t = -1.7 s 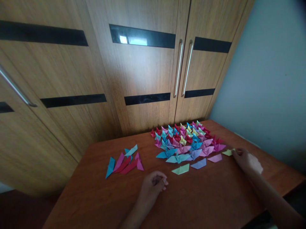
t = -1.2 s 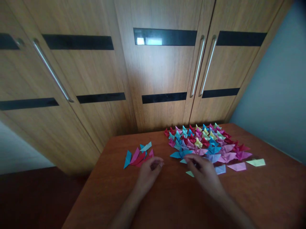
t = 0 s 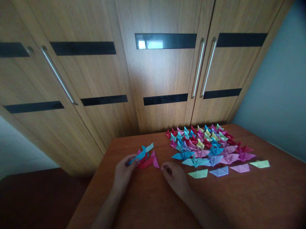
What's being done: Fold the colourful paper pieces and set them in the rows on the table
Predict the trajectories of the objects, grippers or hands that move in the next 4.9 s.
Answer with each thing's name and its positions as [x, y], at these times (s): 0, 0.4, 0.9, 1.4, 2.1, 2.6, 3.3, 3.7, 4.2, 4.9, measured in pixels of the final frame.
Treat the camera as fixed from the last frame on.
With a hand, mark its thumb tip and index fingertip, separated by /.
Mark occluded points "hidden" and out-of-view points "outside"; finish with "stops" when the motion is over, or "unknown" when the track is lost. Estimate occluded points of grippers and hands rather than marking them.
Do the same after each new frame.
blue paper boat: [138, 157] [169, 177] [191, 184] [214, 185] [213, 183] stops
magenta paper boat: [139, 152] [139, 152] [139, 152] [139, 152] [139, 152] [139, 152] [138, 155] [136, 154] [163, 165] [174, 175]
left hand: [138, 159]/[138, 156] [165, 179]/[166, 179] [182, 186]/[188, 187] [205, 200]/[211, 196] [179, 188]/[187, 182] [164, 177]/[170, 173] [137, 158]/[137, 155] [133, 158]/[133, 155] [162, 166]/[161, 168] [169, 175]/[173, 178]
right hand: [164, 168]/[162, 169] [167, 173]/[167, 176] [198, 180]/[197, 178] [223, 183]/[223, 178] [218, 182]/[218, 180] [218, 180]/[219, 177] [161, 170]/[159, 170] [163, 171]/[159, 170] [174, 161]/[166, 167] [176, 170]/[172, 175]

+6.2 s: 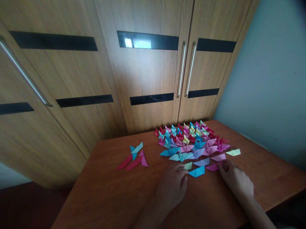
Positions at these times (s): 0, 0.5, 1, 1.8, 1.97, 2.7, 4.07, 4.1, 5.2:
red paper boat: [125, 163] [130, 160] [122, 161] [148, 166] [149, 168] [157, 167] [229, 161] [229, 162] [232, 162]
left hand: [185, 178]/[192, 175] [134, 160]/[136, 154] [123, 163]/[124, 160] [154, 169]/[153, 165] [152, 168]/[154, 170] [155, 170]/[159, 171] [157, 174]/[159, 174] [157, 174]/[159, 174] [130, 165]/[131, 161]
right hand: [219, 164]/[221, 167] [205, 162]/[204, 157] [152, 169]/[149, 169] [155, 163]/[155, 168] [155, 163]/[154, 168] [160, 163]/[158, 169] [234, 158]/[237, 157] [234, 158]/[237, 157] [150, 165]/[148, 163]

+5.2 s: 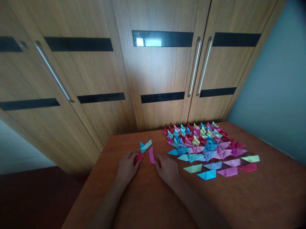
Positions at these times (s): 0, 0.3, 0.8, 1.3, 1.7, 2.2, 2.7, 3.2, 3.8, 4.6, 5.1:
red paper boat: [140, 157] [138, 158] [158, 167] [166, 172] [173, 174] [206, 187] [204, 186] stops
pink paper boat: [152, 156] [152, 156] [152, 156] [152, 156] [152, 156] [152, 156] [152, 156] [152, 156] [151, 154] [154, 161] [160, 164]
pale turquoise paper boat: [147, 145] [147, 145] [147, 145] [147, 145] [147, 145] [147, 145] [147, 145] [147, 145] [148, 146] [155, 154] [153, 154]
left hand: [139, 160]/[140, 156] [141, 159]/[141, 155] [160, 168]/[161, 168] [163, 172]/[166, 175] [169, 176]/[170, 179] [198, 189]/[201, 191] [194, 185]/[196, 184] [180, 173]/[183, 172] [145, 151]/[146, 147] [149, 162]/[150, 151] [156, 166]/[157, 166]
right hand: [158, 161]/[157, 160] [159, 161]/[157, 159] [161, 167]/[161, 167] [167, 168]/[165, 170] [176, 171]/[174, 173] [212, 184]/[212, 180] [211, 183]/[212, 176] [210, 178]/[211, 172] [154, 159]/[155, 154] [162, 167]/[158, 166] [162, 163]/[161, 159]

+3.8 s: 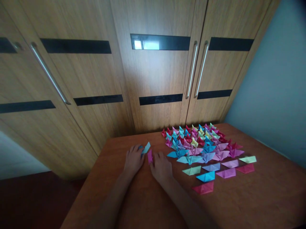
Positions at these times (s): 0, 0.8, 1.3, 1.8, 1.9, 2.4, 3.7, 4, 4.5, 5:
pink paper boat: [150, 156] [153, 164] [159, 167] [160, 169] [162, 170] [222, 180] [225, 183] stops
blue paper boat: [141, 148] [141, 148] [141, 148] [141, 148] [141, 148] [141, 148] [141, 148] [142, 149] [147, 153] [165, 174]
pale turquoise paper boat: [146, 148] [154, 157] stops
left hand: [144, 154]/[145, 149] [148, 165]/[149, 154] [155, 169]/[156, 169] [159, 170]/[159, 172] [161, 171]/[161, 173] [193, 181]/[194, 186] [141, 154]/[137, 153] [143, 152]/[140, 150] [147, 157]/[147, 156] [165, 176]/[167, 179]
right hand: [153, 162]/[153, 157] [161, 170]/[158, 169] [161, 166]/[161, 162] [162, 165]/[159, 169] [165, 166]/[161, 170] [227, 177]/[227, 174] [190, 174]/[187, 167] [165, 176]/[160, 171] [164, 176]/[161, 171] [166, 175]/[165, 179]

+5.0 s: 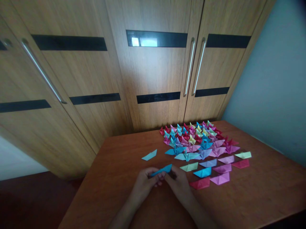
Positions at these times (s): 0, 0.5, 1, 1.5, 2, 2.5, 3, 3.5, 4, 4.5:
blue paper boat: [162, 170] [165, 171] [198, 174] [242, 173] [239, 172] stops
pale turquoise paper boat: [150, 155] [150, 155] [150, 155] [150, 155] [150, 155] [150, 155] [150, 156] [153, 159] [158, 164] [158, 164]
left hand: [163, 173]/[164, 176] [163, 173]/[165, 179] [192, 173]/[196, 183] [216, 180]/[223, 180] [175, 161]/[180, 160] [146, 152]/[146, 149] [147, 159]/[148, 158] [152, 162]/[153, 162] [159, 166]/[158, 168] [160, 168]/[159, 168]
right hand: [163, 171]/[163, 176] [168, 167]/[165, 172] [198, 173]/[196, 177] [246, 171]/[249, 170] [242, 169]/[246, 168] [233, 165]/[234, 160] [160, 165]/[155, 163] [159, 164]/[158, 161] [159, 164]/[159, 168] [160, 164]/[159, 166]

